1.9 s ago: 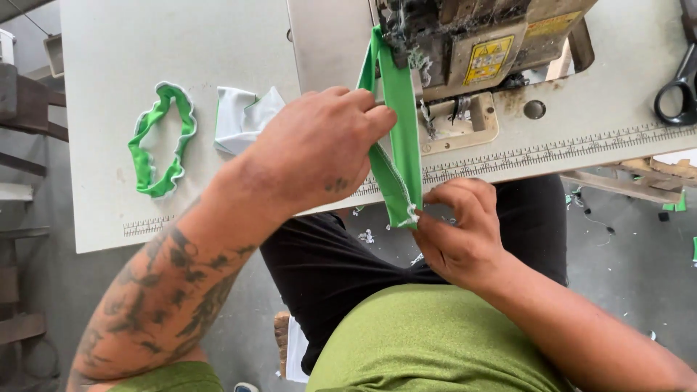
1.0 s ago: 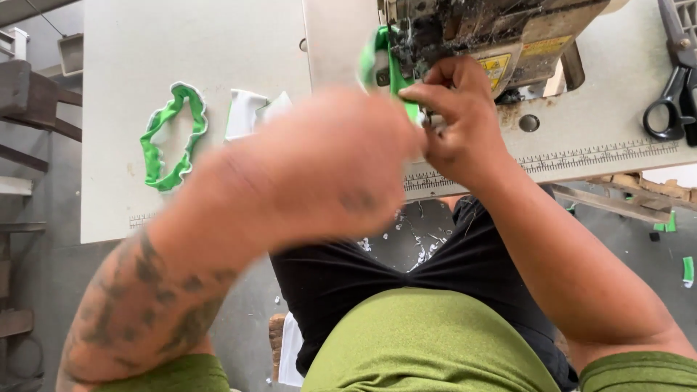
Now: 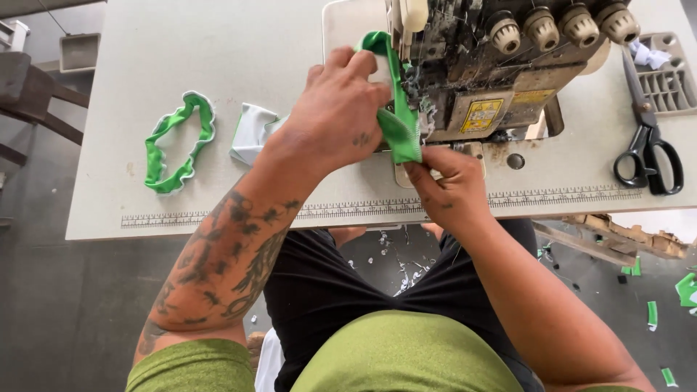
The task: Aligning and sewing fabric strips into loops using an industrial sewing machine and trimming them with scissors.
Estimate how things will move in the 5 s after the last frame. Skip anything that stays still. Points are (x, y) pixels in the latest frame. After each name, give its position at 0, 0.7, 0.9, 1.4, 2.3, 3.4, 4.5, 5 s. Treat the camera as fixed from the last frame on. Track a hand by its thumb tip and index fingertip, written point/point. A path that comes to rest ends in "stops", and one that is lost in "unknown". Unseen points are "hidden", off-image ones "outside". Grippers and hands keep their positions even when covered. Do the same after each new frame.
green fabric loop with white stitched edge: (399, 103) (402, 164) (402, 145) (395, 128) (407, 173) (401, 156) (413, 171) (407, 128)
left hand: (376, 123)/(382, 101) (400, 155)/(399, 146) (396, 141)/(391, 128) (402, 231)/(383, 228) (389, 71)/(393, 78) (384, 77)/(399, 70) (372, 73)/(392, 57) unknown
right hand: (410, 161)/(407, 167) (395, 236)/(399, 244) (398, 223)/(399, 227) (392, 194)/(384, 186) (416, 275)/(408, 290) (407, 246)/(397, 231) (428, 296)/(441, 310) (416, 217)/(421, 230)

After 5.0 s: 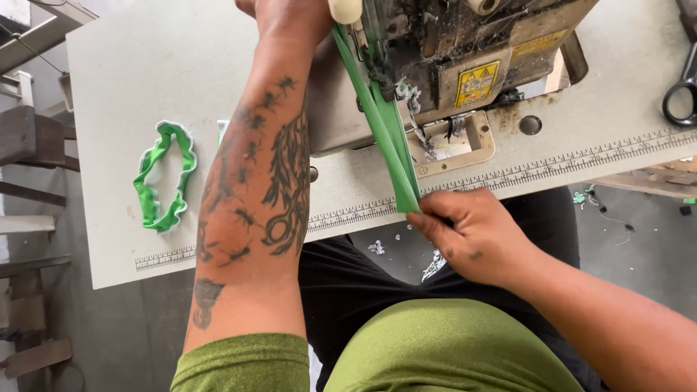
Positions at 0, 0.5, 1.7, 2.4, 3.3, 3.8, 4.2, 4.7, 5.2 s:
green fabric loop with white stitched edge: (383, 120) (340, 75) (392, 170) (364, 93) (376, 153) (389, 164) (379, 121) (348, 69) (372, 134)
right hand: (412, 219)/(421, 230) (390, 147)/(405, 168) (422, 295)/(430, 295) (389, 171)/(404, 188) (396, 240)/(381, 233) (418, 287)/(449, 298) (403, 219)/(431, 238) (385, 149)/(396, 169) (388, 223)/(388, 219)

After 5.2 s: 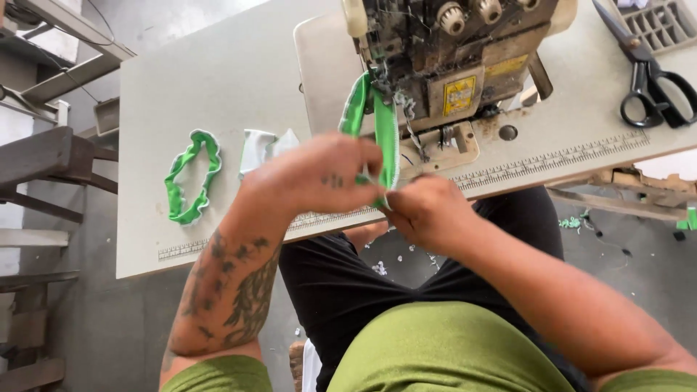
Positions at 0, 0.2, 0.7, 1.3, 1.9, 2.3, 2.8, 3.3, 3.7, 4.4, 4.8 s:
green fabric loop with white stitched edge: (375, 125) (375, 148) (386, 157) (390, 171) (376, 129) (377, 135) (374, 128) (356, 105) (352, 113) (392, 172) (386, 148)
left hand: (373, 182)/(370, 177) (370, 92)/(358, 74) (362, 82)/(366, 74) (363, 79)/(366, 69) (326, 42)/(336, 24) (361, 81)/(366, 67) (346, 50)/(357, 52) (342, 64)/(330, 52) (379, 224)/(369, 197) (362, 81)/(365, 69) (335, 57)/(354, 44)
right hand: (388, 205)/(388, 201) (392, 215)/(385, 208) (406, 221)/(398, 212) (418, 287)/(416, 278) (405, 205)/(401, 203) (401, 197)/(399, 196) (400, 175)/(396, 174) (393, 127)/(388, 122) (396, 173)/(377, 157) (418, 274)/(408, 286) (408, 229)/(412, 253)

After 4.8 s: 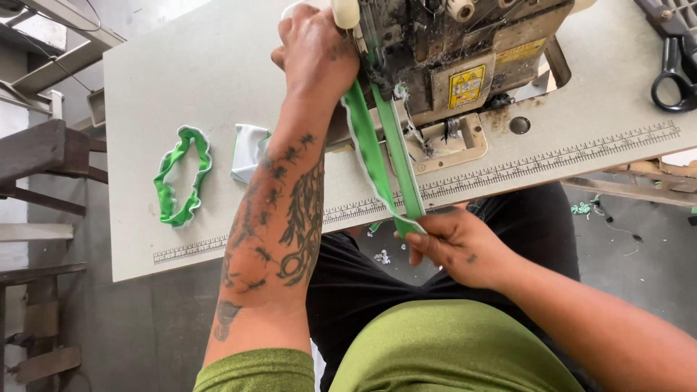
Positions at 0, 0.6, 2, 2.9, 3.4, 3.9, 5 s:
green fabric loop with white stitched edge: (386, 147) (356, 96) (362, 76) (394, 172) (374, 117) (363, 115) (362, 93)
left hand: (329, 46)/(349, 30) (306, 17)/outside (294, 10)/outside (352, 56)/(356, 51) (329, 4)/outside (336, 55)/(335, 25) (318, 8)/outside
right hand: (409, 236)/(413, 260) (381, 176)/(379, 186) (382, 149)/(380, 162) (416, 286)/(404, 291) (391, 201)/(388, 218) (376, 195)/(378, 208) (379, 172)/(374, 188)

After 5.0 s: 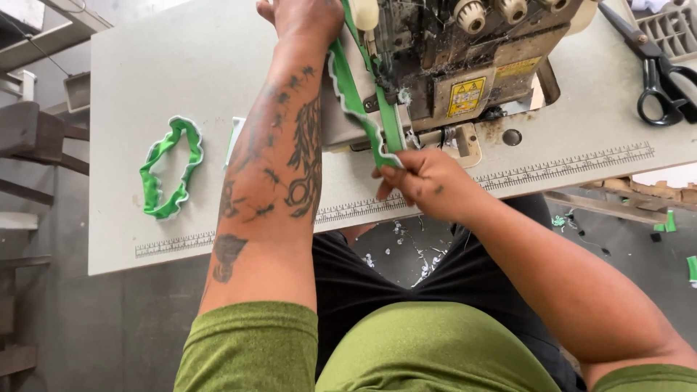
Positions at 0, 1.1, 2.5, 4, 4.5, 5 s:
green fabric loop with white stitched edge: (366, 93) (372, 117) (349, 79) (177, 174) stops
black-handled scissors: (655, 65) (655, 65) (568, 197) hidden hidden hidden
white and green fabric strip: (235, 137) (235, 137) (235, 137) (254, 144) (251, 147) (165, 105)
left hand: (325, 7)/outside (341, 21)/(347, 24) (354, 104)/(329, 56) (254, 173)/(247, 170) (251, 177)/(251, 172) (95, 90)/(112, 112)
right hand: (382, 168)/(375, 184) (388, 181)/(377, 195) (608, 231)/(578, 184) unknown

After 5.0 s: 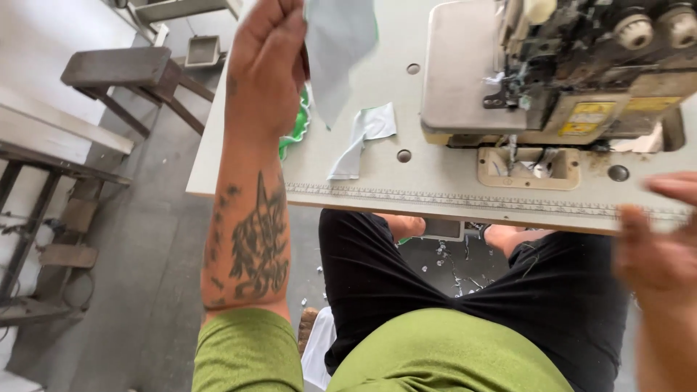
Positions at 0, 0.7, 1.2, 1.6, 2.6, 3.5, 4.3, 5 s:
white and green fabric strip: (340, 49) (490, 238) (482, 281) (514, 250) (505, 251) (514, 266) (504, 267) (501, 273)
left hand: (306, 20)/(309, 41) (461, 246)/(458, 208) (469, 232)/(502, 250) (494, 261)/(539, 242) (529, 270)/(482, 251) (526, 246)/(517, 255) (514, 243)/(507, 255) (484, 290)/(487, 279)
right hand: (600, 208)/(631, 190) (534, 243)/(529, 233) (512, 277)/(497, 293) (552, 261)/(537, 258) (518, 259)/(510, 268) (520, 270)/(532, 267) (524, 264)/(521, 264) (524, 291)/(485, 233)

